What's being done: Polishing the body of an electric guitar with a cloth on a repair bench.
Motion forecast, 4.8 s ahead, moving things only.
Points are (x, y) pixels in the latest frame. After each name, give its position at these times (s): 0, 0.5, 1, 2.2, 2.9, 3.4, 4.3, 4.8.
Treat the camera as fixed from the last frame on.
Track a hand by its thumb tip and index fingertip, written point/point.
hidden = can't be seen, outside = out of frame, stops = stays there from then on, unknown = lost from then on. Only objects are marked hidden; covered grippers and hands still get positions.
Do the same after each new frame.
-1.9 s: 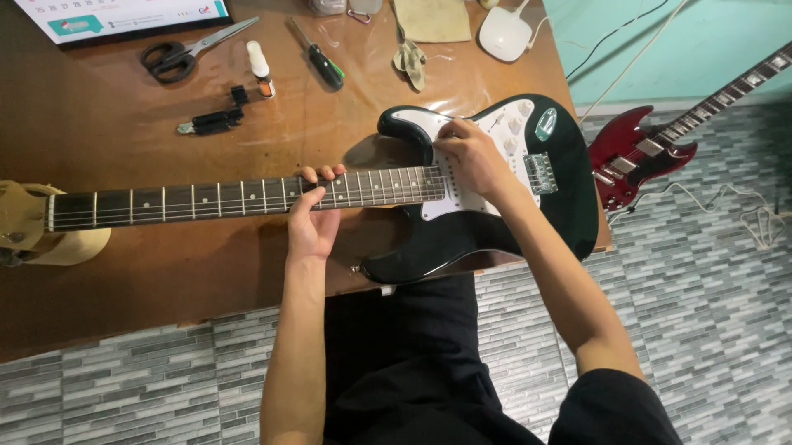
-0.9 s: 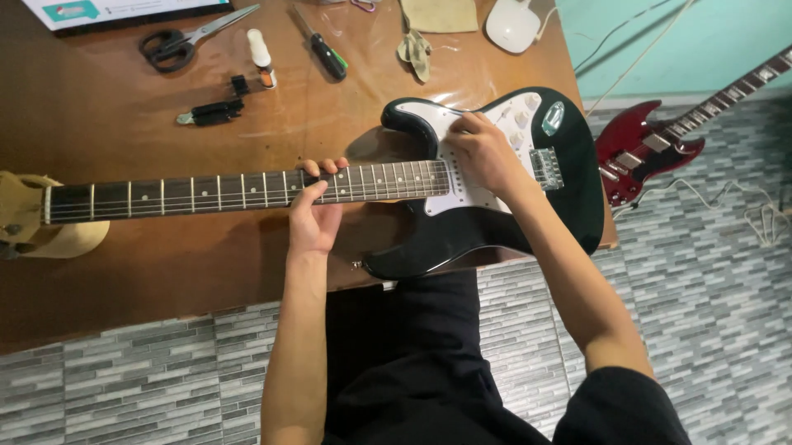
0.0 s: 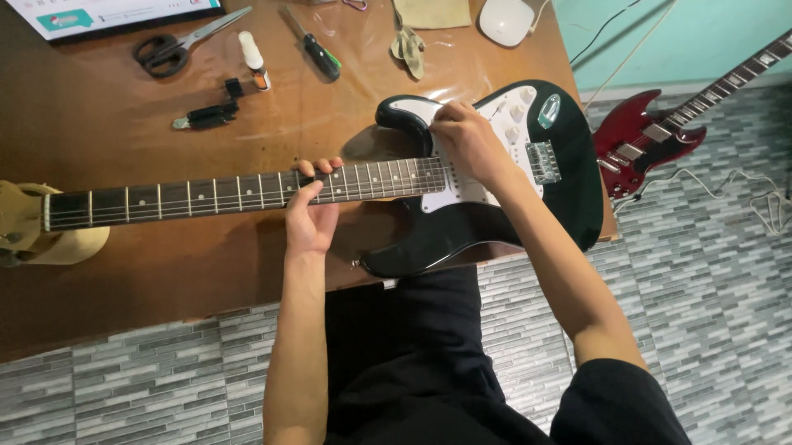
pale grey-green polishing cloth: (437, 126) hidden hidden (114, 237) (117, 212) (135, 206) (369, 213) (376, 203)
left hand: (321, 185)/(309, 177) (320, 183)/(307, 174) (257, 193)/(253, 181) (59, 264)/(83, 250) (92, 245)/(101, 227) (105, 219)/(111, 199) (374, 206)/(375, 213) (385, 211)/(372, 191)
right hand: (438, 133)/(427, 131) (437, 143)/(429, 143) (403, 162)/(389, 156) (93, 180)/(107, 176) (348, 218)/(354, 166) (359, 212)/(356, 167) (403, 201)/(387, 156) (401, 200)/(389, 159)

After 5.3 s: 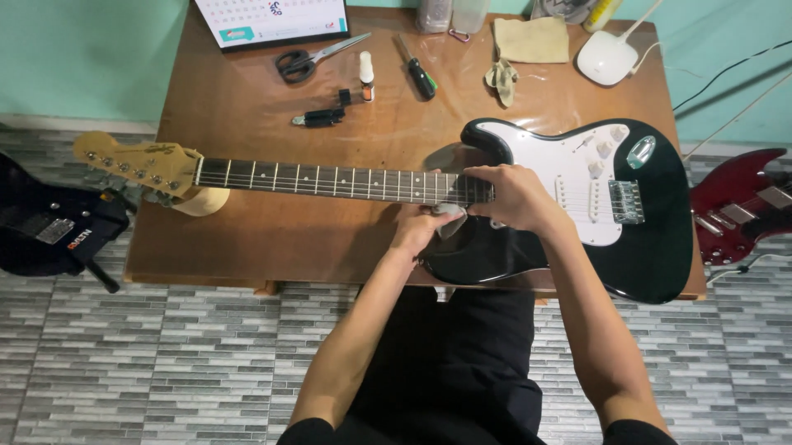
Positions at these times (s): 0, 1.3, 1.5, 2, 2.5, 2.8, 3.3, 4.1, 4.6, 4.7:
pale grey-green polishing cloth: (449, 219) (388, 265) (378, 265) (368, 264) (365, 257) (353, 249) (340, 240) (356, 281) (366, 254) (363, 249)
left hand: (470, 207)/(448, 183) (450, 280)/(433, 262) (416, 279)/(404, 262) (382, 268)/(380, 252) (366, 239)/(375, 242) (309, 223)/(348, 233) (308, 250)/(312, 252) (315, 264)/(324, 264) (335, 243)/(347, 244) (343, 245)/(354, 246)
right hand: (473, 210)/(469, 171) (423, 223)/(422, 221) (422, 226)/(420, 223) (390, 279)/(381, 273) (382, 251)/(381, 245) (375, 244)/(372, 238) (377, 251)/(354, 242) (352, 274)/(367, 247) (363, 283)/(370, 266) (344, 299)/(343, 285)

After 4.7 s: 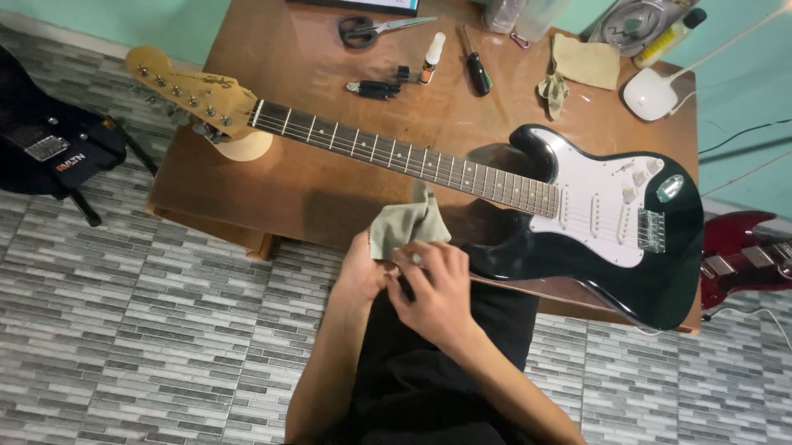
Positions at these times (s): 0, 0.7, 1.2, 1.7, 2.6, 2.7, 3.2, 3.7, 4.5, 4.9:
pale grey-green polishing cloth: (408, 226) (387, 223) (398, 226) (412, 220) (488, 202) (491, 202) (461, 200) (294, 136) (300, 124) (347, 143)
left hand: (380, 221)/(392, 223) (402, 228)/(412, 228) (406, 221)/(414, 219) (428, 210)/(434, 206) (491, 182)/(493, 174) (494, 178)/(496, 170) (452, 171)/(450, 159) (261, 125)/(277, 112) (287, 122)/(277, 125) (331, 133)/(316, 133)
right hand: (390, 270)/(397, 254) (368, 285)/(373, 281) (398, 267)/(403, 255) (413, 267)/(422, 254) (523, 231)/(526, 225) stops

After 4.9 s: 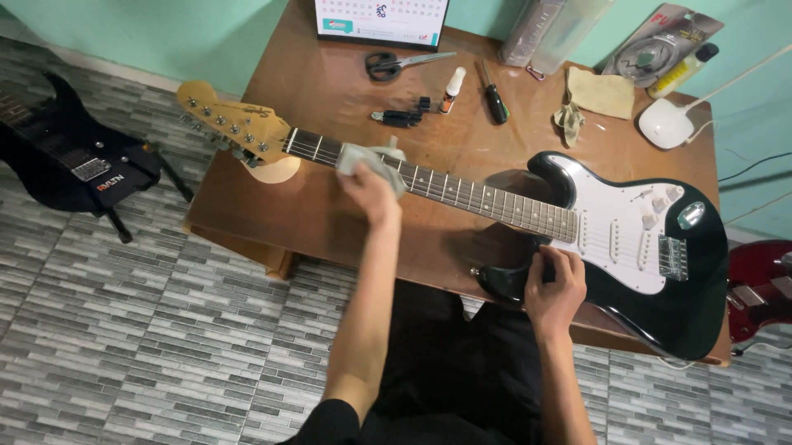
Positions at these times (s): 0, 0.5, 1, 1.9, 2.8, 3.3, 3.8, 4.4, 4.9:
pale grey-green polishing cloth: (370, 164) (383, 165) (501, 213) (468, 230) (479, 225) (500, 273) (575, 276) (545, 279) (533, 277)
left hand: (356, 154)/(341, 155) (351, 134)/(365, 143) (527, 212)/(510, 231) (516, 232)/(487, 213) (511, 227)/(502, 229) (517, 293)/(501, 277) (549, 355)/(587, 304) (504, 262)/(509, 247) (486, 256)/(485, 247)
right hand: (541, 255)/(541, 247) (541, 254)/(542, 247) (540, 254)/(542, 247) (542, 254)/(543, 248) (551, 255)/(551, 249) (608, 284)/(597, 273) (631, 298)/(630, 285) (504, 293)/(519, 259) (488, 293)/(503, 255)

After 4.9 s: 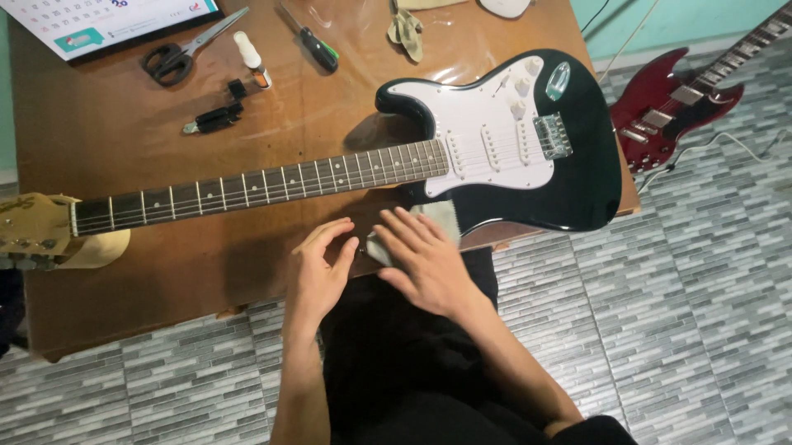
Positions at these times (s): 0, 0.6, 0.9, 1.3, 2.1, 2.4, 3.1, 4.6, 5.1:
pale grey-green polishing cloth: (418, 231) (521, 189) (453, 197) (491, 204) (488, 202) (491, 198) (505, 200) (396, 241) (467, 165)
left hand: (356, 238)/(355, 227) (343, 233)/(343, 223) (341, 231)/(343, 219) (314, 221)/(311, 208) (241, 167)/(254, 170) (238, 167)/(253, 170) (238, 163)/(253, 168) (235, 170)/(254, 169) (237, 171)/(255, 172)
right hand: (380, 271)/(381, 222) (492, 202)/(498, 175) (404, 231)/(425, 187) (427, 238)/(459, 191) (440, 227)/(452, 196) (451, 224)/(465, 189) (491, 225)/(482, 193) (387, 265)/(373, 235) (462, 136)/(460, 110)

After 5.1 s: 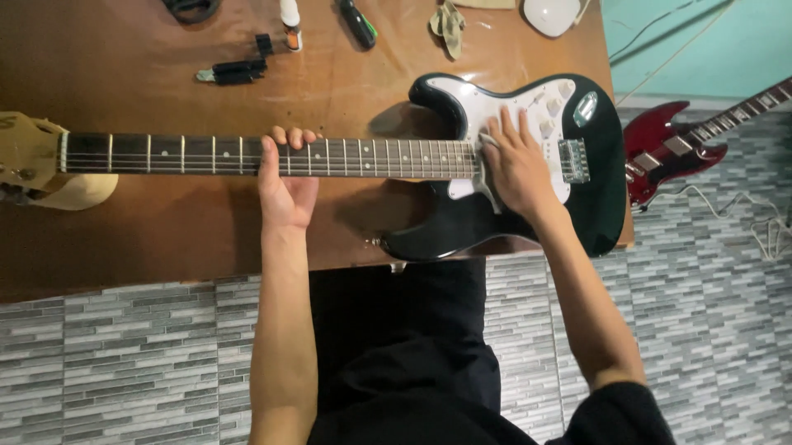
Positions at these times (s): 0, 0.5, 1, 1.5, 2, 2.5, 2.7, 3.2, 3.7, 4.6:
pale grey-green polishing cloth: (490, 177) (465, 127) (458, 116) (452, 109) (459, 119) (437, 97) (441, 106) (406, 115) (467, 83) (444, 122)
left hand: (263, 139)/(280, 144) (285, 143)/(279, 142) stops
right hand: (492, 147)/(495, 121) (468, 129)/(461, 122) (465, 124)/(453, 122) (452, 95)/(444, 92) (464, 123)/(458, 117) (437, 111)/(435, 91) (444, 111)/(445, 83) (400, 99)/(407, 99) (469, 89)/(462, 80) (462, 127)/(450, 131)

